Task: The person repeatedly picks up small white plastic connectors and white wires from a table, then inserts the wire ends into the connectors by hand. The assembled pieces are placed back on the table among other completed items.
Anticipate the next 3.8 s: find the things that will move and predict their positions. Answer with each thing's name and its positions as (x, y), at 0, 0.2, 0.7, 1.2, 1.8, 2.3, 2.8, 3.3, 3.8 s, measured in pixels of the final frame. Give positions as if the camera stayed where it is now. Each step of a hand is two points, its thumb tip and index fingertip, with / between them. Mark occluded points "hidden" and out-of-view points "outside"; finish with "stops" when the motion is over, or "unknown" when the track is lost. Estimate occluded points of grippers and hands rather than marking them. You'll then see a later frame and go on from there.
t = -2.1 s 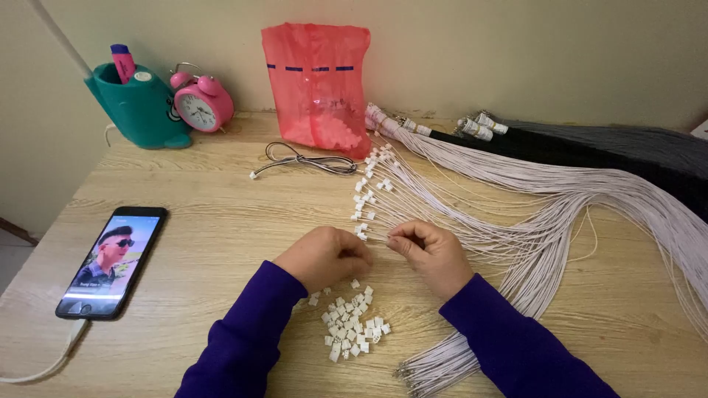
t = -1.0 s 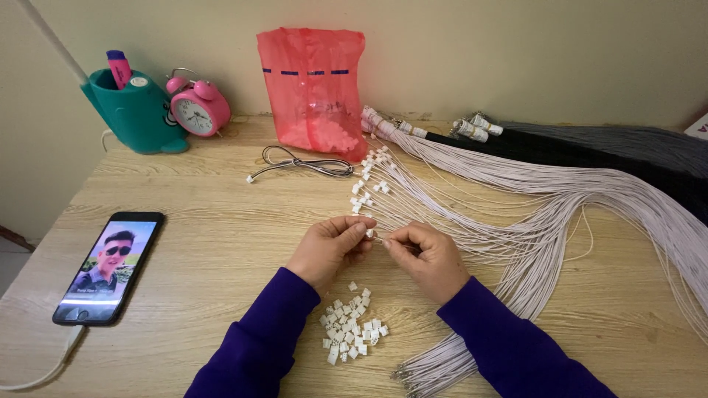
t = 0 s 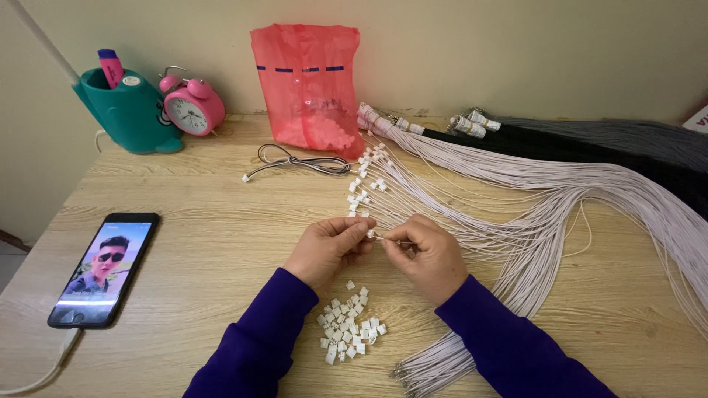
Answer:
small bunch of white wires: hidden hidden hidden hidden hidden hidden (445, 360) (422, 290) (417, 258)
left hand: (368, 224)/(373, 223) (369, 227)/(372, 226) (372, 222)/(375, 221) (376, 230)/(376, 225) (354, 228)/(357, 222) (374, 237)/(364, 216) (358, 185)/(358, 183) (344, 234)/(356, 226) (404, 210)/(422, 201)
right hand: (384, 242)/(383, 239) (387, 242)/(385, 242) (387, 239)/(390, 245) (387, 239)/(389, 243) (402, 252)/(399, 245) (438, 352)/(439, 342) (445, 359)/(449, 361) (423, 295)/(418, 299) (396, 258)/(389, 262)

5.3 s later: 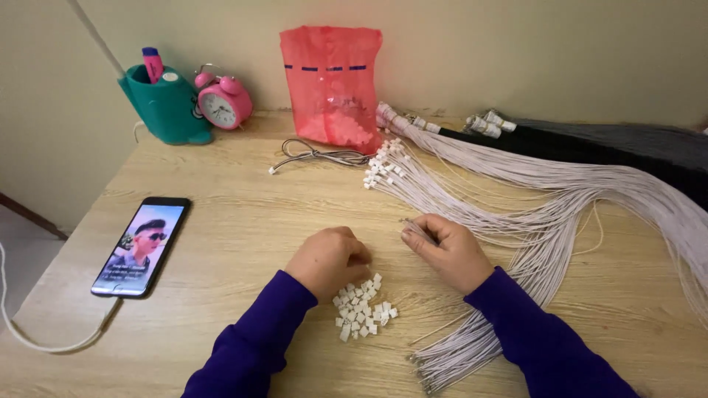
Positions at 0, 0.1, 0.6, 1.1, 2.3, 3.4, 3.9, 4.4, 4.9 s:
left hand: (366, 272)/(368, 258) (367, 267)/(370, 258) (392, 242)/(389, 226) (391, 240)/(392, 226) (395, 232)/(396, 221) (380, 275)/(382, 269) (383, 240)/(390, 226) (387, 237)/(390, 222) (389, 240)/(389, 224)

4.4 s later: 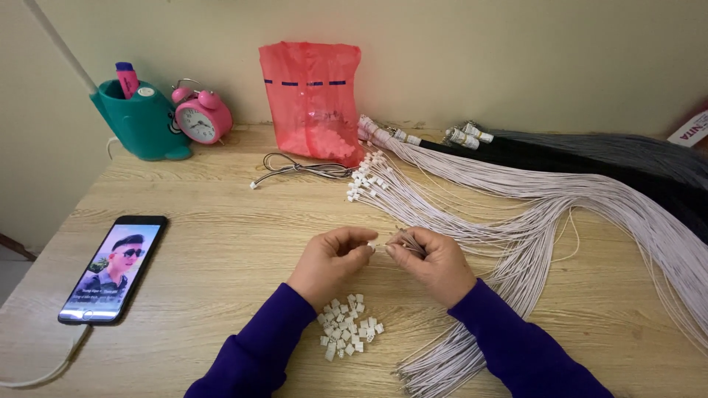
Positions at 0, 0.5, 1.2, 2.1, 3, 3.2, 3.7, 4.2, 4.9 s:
small bunch of white wires: (412, 244) (410, 246) (407, 246) (404, 248) (395, 247) (396, 247) (395, 245) (407, 244) (397, 260)
small white connector: (371, 249) (372, 247) (372, 251) (376, 254) (359, 268) (359, 268) (359, 268) (359, 268) hidden
left hand: (371, 252)/(374, 237) (373, 255)/(374, 238) (376, 259)/(376, 242) (380, 260)/(380, 246) (377, 239)/(378, 231) (375, 240)/(375, 236) (374, 238)/(374, 234) (367, 243)/(371, 236) (331, 284)/(336, 272)
right hand: (390, 250)/(391, 247) (390, 254)/(390, 250) (390, 255)/(391, 254) (387, 256)/(389, 255) (388, 250)/(386, 258) (390, 250)/(386, 256) (392, 248)/(386, 252) (393, 247)/(390, 244) (384, 264)/(382, 264)

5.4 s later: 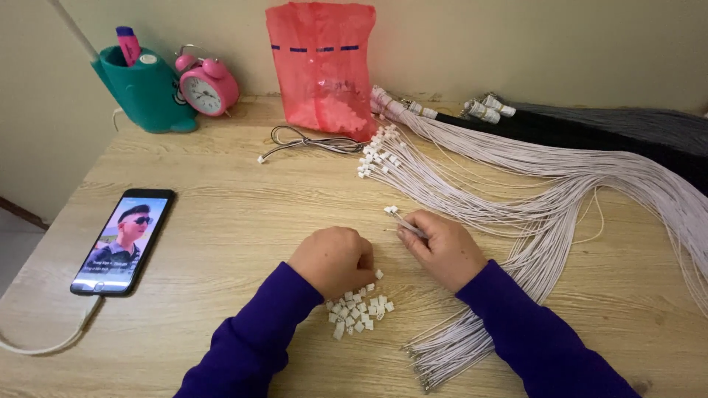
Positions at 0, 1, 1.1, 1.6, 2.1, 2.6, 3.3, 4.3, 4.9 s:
left hand: (371, 277)/(364, 271) (375, 232)/(381, 222) (375, 233)/(384, 225) (373, 223)/(376, 212) (374, 231)/(380, 210) (379, 233)/(382, 211) (385, 233)/(386, 212) (382, 225)/(381, 221) (381, 173)/(385, 170)

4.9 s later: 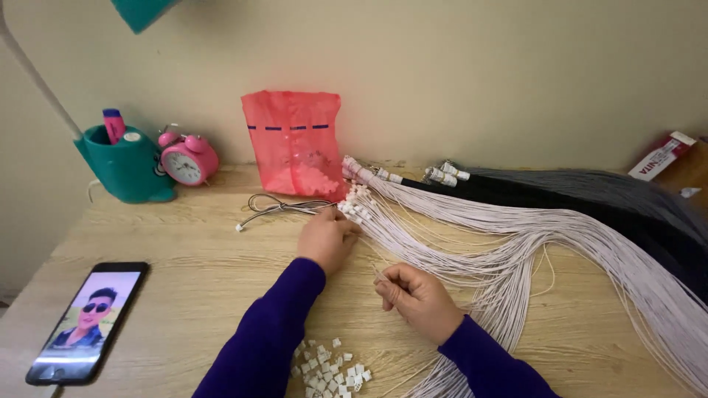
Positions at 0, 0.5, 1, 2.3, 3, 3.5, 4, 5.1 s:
small bunch of white wires: (386, 282) (383, 283) (386, 280) (391, 277) (402, 270) (402, 279) stops
left hand: (355, 235)/(359, 231) (368, 282)/(365, 276) (366, 282)/(364, 275) (374, 317)/(374, 307) (360, 274)/(370, 269) (362, 274)/(374, 272) (366, 280)/(374, 271) (369, 283)/(375, 273)
right hand: (378, 286)/(379, 287) (375, 288)/(373, 290) (382, 283)/(382, 282) (383, 281)/(381, 282) (387, 280)/(387, 279) (385, 281)/(384, 287) (392, 283)/(391, 292) (391, 286)/(398, 300)

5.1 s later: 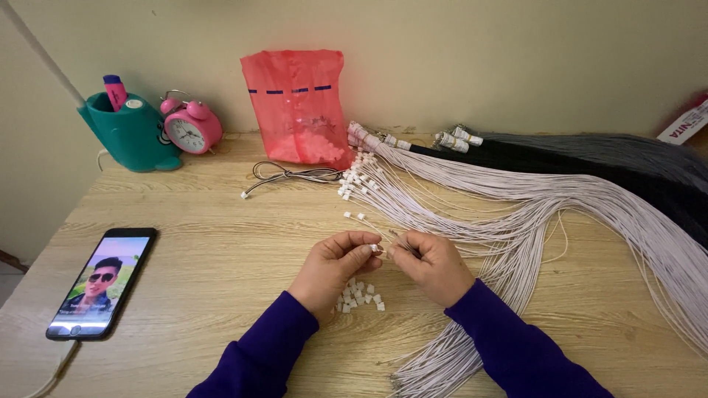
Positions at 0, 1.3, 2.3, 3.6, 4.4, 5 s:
left hand: (371, 249)/(378, 239) (374, 247)/(380, 241) (386, 285)/(377, 294) (368, 248)/(373, 234) (373, 251)/(375, 235) (374, 252)/(376, 237)
right hand: (394, 252)/(400, 265) (390, 247)/(393, 256) (394, 240)/(394, 248) (388, 247)/(384, 247) (389, 248)/(389, 249) (388, 251)/(388, 253)

